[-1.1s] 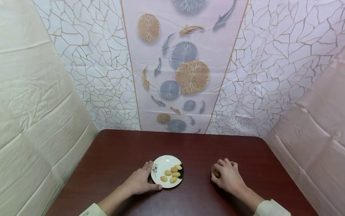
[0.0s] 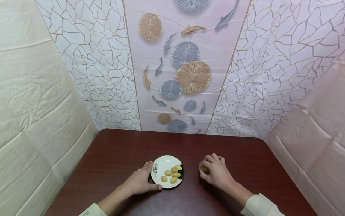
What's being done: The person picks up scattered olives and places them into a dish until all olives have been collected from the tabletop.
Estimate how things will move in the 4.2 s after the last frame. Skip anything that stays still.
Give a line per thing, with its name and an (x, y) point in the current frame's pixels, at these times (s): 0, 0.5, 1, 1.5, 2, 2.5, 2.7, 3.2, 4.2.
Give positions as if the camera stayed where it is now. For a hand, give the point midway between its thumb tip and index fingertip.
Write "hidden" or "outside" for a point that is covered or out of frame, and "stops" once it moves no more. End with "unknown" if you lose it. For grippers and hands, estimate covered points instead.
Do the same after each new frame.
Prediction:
yellow olive: (203, 169) (197, 167) (191, 166) (187, 165) (183, 165) (179, 163) (177, 163) (174, 163) (171, 164)
right hand: (204, 169) (197, 168) (191, 167) (188, 166) (184, 166) (179, 165) (178, 164) (175, 164) (173, 164)

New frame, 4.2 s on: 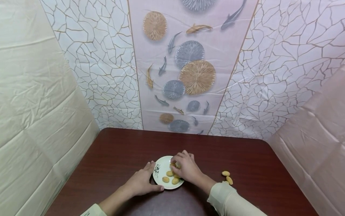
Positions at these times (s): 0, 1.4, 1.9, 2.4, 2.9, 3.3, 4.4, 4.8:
right hand: (175, 165) (181, 166) (189, 168) (199, 170) (209, 171) (217, 171) (224, 172) (224, 173)

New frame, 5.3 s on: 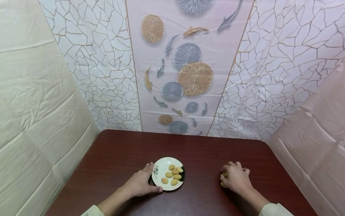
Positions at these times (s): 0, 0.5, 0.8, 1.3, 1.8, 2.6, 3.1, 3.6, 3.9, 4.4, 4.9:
yellow olive: (225, 175) (225, 175) (223, 173) (214, 169) (200, 168) (183, 168) (176, 168) (170, 168) (168, 168) stops
right hand: (223, 173) (224, 174) (222, 172) (212, 167) (200, 168) (183, 169) (175, 169) (170, 168) (168, 169) (165, 168) (165, 168)

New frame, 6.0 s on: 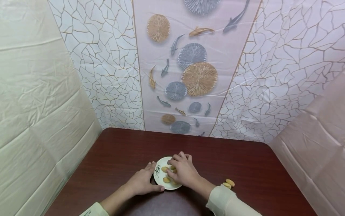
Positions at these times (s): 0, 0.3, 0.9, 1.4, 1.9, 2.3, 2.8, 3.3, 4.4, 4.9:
yellow olive: (227, 185) (227, 185) (227, 185) (227, 185) (227, 185) (227, 185) (227, 186) (224, 184) (205, 175) (195, 171)
right hand: (170, 167) (177, 170) (194, 174) (206, 177) (218, 180) (223, 182) (226, 186) (223, 184) (206, 175) (196, 171)

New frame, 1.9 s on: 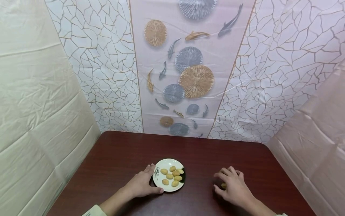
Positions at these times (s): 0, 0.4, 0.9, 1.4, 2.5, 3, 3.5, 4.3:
yellow olive: (224, 186) (224, 186) (225, 186) (222, 184) (204, 175) (194, 172) (186, 169) (180, 165)
right hand: (216, 181) (221, 183) (224, 186) (221, 184) (204, 175) (194, 172) (187, 169) (180, 165)

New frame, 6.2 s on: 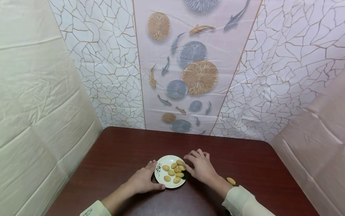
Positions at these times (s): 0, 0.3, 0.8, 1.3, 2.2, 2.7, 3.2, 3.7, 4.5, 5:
yellow olive: (231, 181) (231, 181) (231, 181) (231, 181) (231, 181) (231, 182) (224, 178) (211, 174) (192, 168) (183, 166)
right hand: (187, 161) (194, 163) (207, 169) (220, 173) (228, 181) (230, 181) (223, 177) (210, 173) (192, 168) (183, 167)

